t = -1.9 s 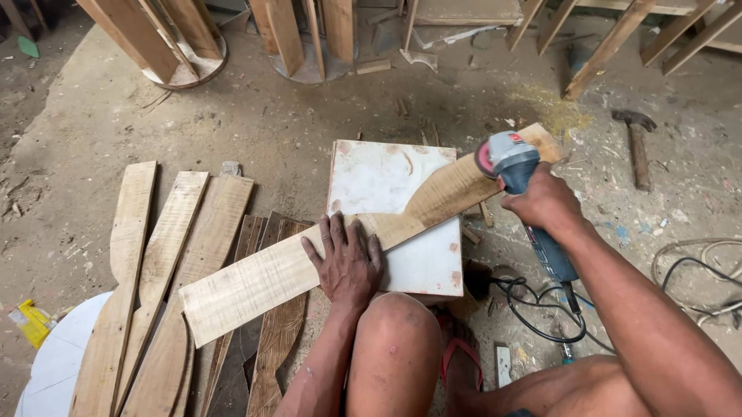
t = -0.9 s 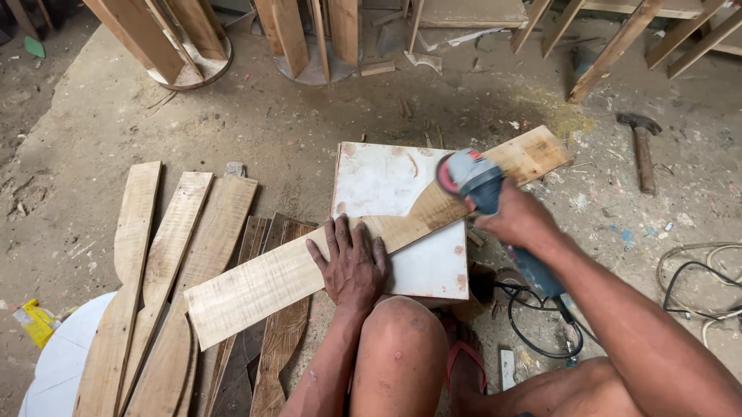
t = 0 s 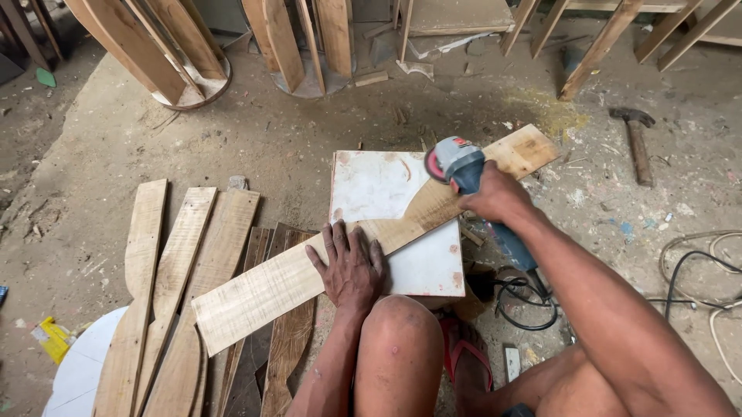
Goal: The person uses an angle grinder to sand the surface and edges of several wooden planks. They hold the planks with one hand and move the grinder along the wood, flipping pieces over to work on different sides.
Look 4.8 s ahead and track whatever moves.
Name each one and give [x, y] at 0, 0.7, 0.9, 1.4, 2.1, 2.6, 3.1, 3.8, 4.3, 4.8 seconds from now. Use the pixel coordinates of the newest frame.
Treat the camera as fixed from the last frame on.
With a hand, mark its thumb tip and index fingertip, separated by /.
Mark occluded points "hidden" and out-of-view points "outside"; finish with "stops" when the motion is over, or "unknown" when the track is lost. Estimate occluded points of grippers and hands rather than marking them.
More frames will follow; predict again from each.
blue and silver angle grinder: [485, 200] [488, 241] [531, 222] [508, 228] [550, 207] [472, 246] [553, 216] [465, 251] [567, 215] [478, 249]
right hand: [460, 206]/[483, 181] [467, 245]/[484, 221] [505, 220]/[532, 202] [485, 226]/[506, 205] [521, 204]/[555, 188] [450, 248]/[472, 217] [521, 213]/[557, 194] [446, 257]/[467, 220] [539, 210]/[578, 195] [459, 258]/[480, 222]

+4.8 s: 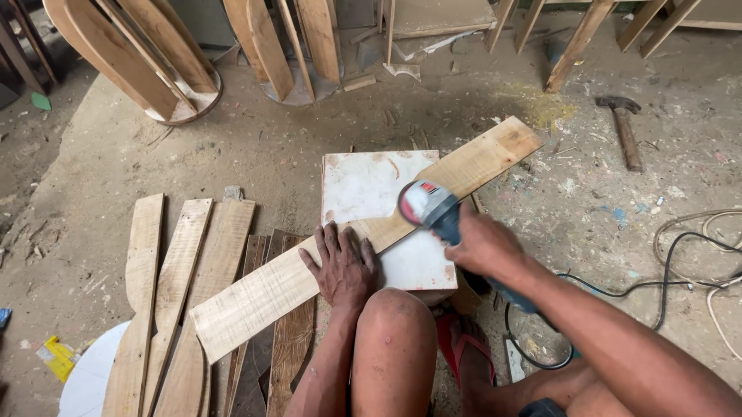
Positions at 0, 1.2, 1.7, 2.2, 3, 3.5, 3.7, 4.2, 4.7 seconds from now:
blue and silver angle grinder: [466, 242] [462, 251] [552, 213] [466, 250] [481, 242] [508, 231] [454, 248] [523, 204] [458, 232]
right hand: [447, 252]/[467, 215] [447, 258]/[464, 218] [527, 210]/[562, 190] [450, 257]/[465, 220] [465, 249]/[486, 217] [484, 235]/[511, 207] [438, 256]/[455, 221] [496, 203]/[531, 181] [440, 236]/[459, 205]

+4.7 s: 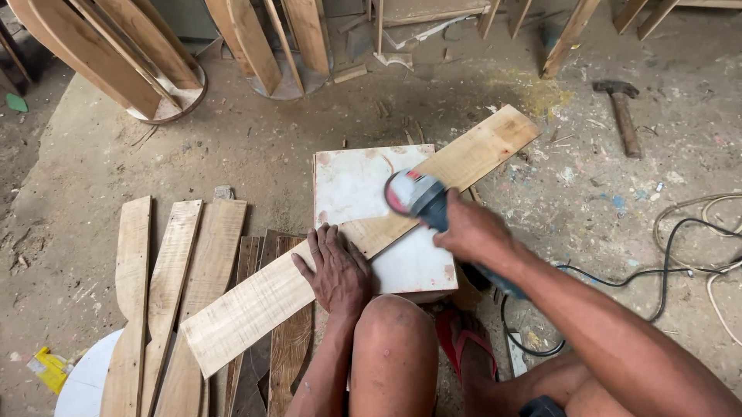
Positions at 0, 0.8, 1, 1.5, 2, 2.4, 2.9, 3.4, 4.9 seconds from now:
blue and silver angle grinder: [454, 232] [507, 193] [536, 184] [456, 229] [537, 183] [490, 220] [502, 224] [443, 243] [524, 187]
left hand: [350, 245]/[336, 229] [352, 246]/[339, 231] [353, 246]/[341, 232] [353, 245]/[341, 231] [352, 245]/[342, 232] [353, 246]/[341, 233] [352, 247]/[336, 229] [350, 253]/[335, 227] [418, 236]/[398, 208]
right hand: [436, 237]/[455, 203] [480, 195]/[510, 171] [511, 185]/[546, 163] [436, 238]/[456, 207] [510, 181]/[547, 160] [468, 227]/[496, 192] [480, 227]/[504, 197] [427, 260]/[438, 220] [497, 197]/[518, 173]

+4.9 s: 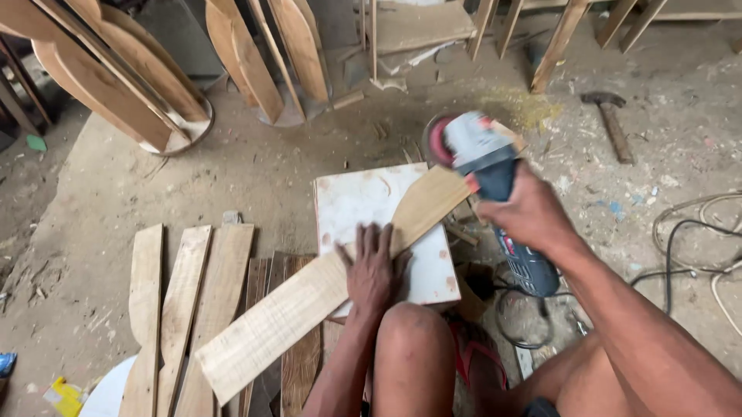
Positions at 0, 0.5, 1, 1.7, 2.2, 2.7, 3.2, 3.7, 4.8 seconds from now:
blue and silver angle grinder: [503, 199] [477, 232] [434, 245] [480, 189] [476, 195] [465, 196] [456, 227] [477, 184] [442, 164]
long wooden plank with curved notch: [370, 255] [312, 320] [315, 313] [319, 312] [322, 309] [319, 308] [321, 308] stops
left hand: [410, 252]/[390, 226] [330, 320]/[346, 292] [323, 328]/[350, 290] stops
right hand: [478, 211]/[497, 186] [450, 237]/[476, 209] [432, 253]/[436, 225] [462, 192]/[490, 170] [461, 202]/[481, 177] [457, 206]/[474, 178] [456, 239]/[458, 193] [467, 191]/[484, 165] [433, 174]/[452, 151]

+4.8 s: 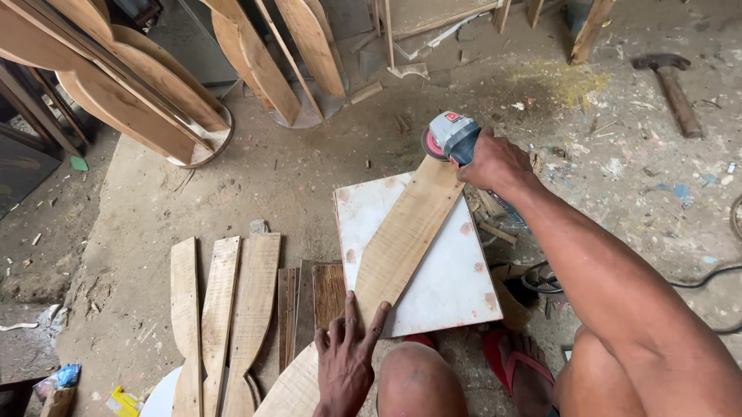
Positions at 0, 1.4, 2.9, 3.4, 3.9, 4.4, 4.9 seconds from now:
blue and silver angle grinder: [475, 163] [523, 187] [485, 179] [497, 175] [497, 191] [501, 197] [515, 194]
right hand: [465, 176]/[486, 148] [501, 191]/[526, 172] [476, 198]/[487, 172] [485, 192]/[504, 170] [488, 209]/[504, 191] [484, 219]/[504, 189] [493, 204]/[520, 181]

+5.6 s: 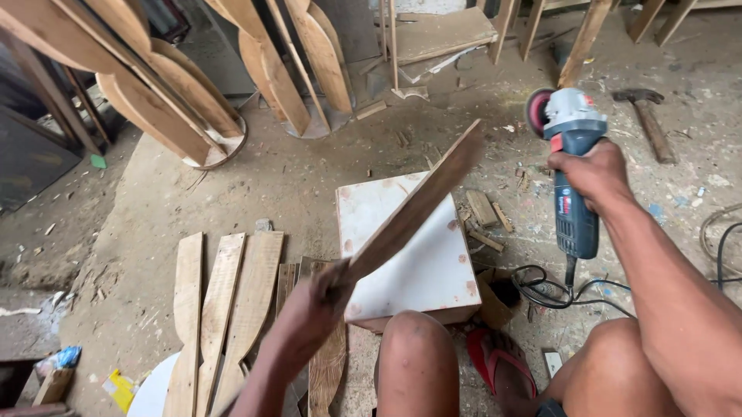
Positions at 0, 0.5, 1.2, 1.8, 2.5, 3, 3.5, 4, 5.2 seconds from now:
blue and silver angle grinder: [574, 171] [493, 209] [439, 247] [514, 211] [435, 244] [528, 191] [460, 221] [444, 246] [464, 232]
long wooden plank with curved notch: [334, 280] [360, 255] stops
left hand: [351, 283]/[362, 279] [364, 264]/[347, 253] [363, 267]/[356, 269] [365, 269]/[359, 271] [365, 270]/[354, 266] [367, 271]/[362, 274] [367, 270]/[358, 270] stops
right hand: [555, 165]/[565, 158] [473, 213]/[491, 192] [417, 250]/[437, 218] [485, 206]/[521, 185] [413, 245]/[435, 219] [503, 188]/[535, 169] [439, 227]/[462, 200] [422, 244]/[447, 219] [444, 236]/[469, 209]

